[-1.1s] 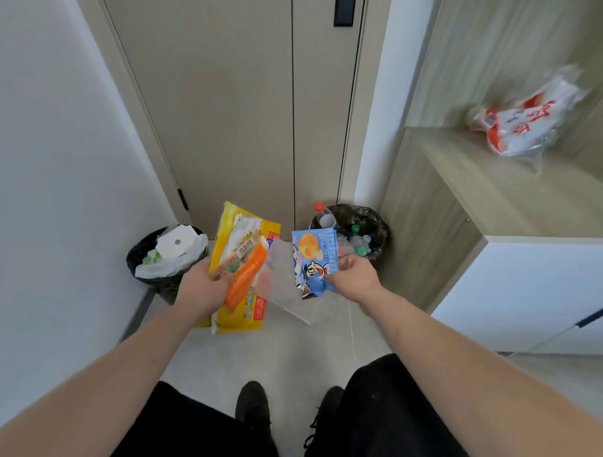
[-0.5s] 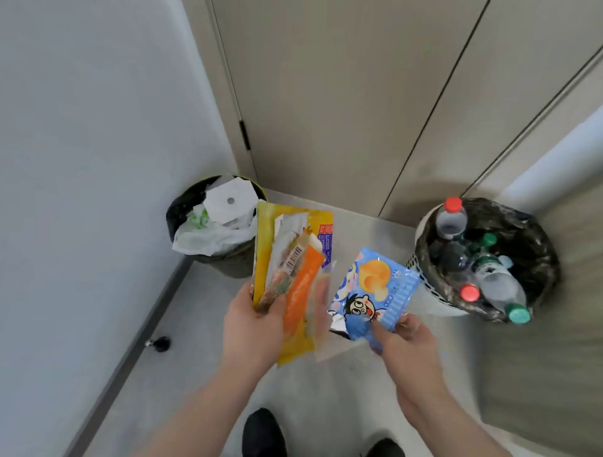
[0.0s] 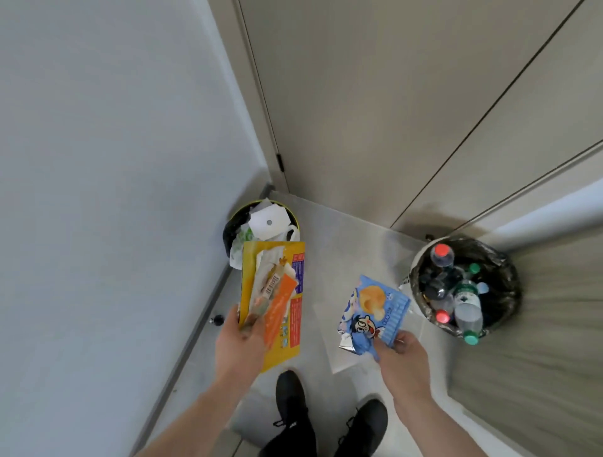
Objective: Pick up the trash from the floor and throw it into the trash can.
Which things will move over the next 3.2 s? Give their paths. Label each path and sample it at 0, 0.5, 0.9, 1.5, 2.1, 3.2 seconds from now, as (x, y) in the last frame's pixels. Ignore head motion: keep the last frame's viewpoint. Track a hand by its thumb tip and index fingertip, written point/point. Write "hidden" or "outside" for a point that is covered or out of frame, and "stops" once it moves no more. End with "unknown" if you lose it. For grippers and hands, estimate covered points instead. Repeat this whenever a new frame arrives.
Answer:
bunch of yellow and orange wrappers: (273, 300) (239, 236) (236, 226) (250, 234) (246, 235) (261, 260)
blue snack packet with clear plastic wrapper: (373, 317) (340, 233) (320, 217) (300, 226) (259, 217) (263, 221)
left hand: (260, 314)/(260, 303) (221, 241)/(225, 231) (220, 223)/(228, 219) (228, 234)/(231, 217) (231, 217)/(237, 206) (259, 248)/(276, 238)
right hand: (373, 337)/(379, 340) (330, 253)/(339, 257) (313, 237)/(320, 237) (294, 240)/(301, 239) (254, 233)/(271, 227) (303, 267)/(307, 257)

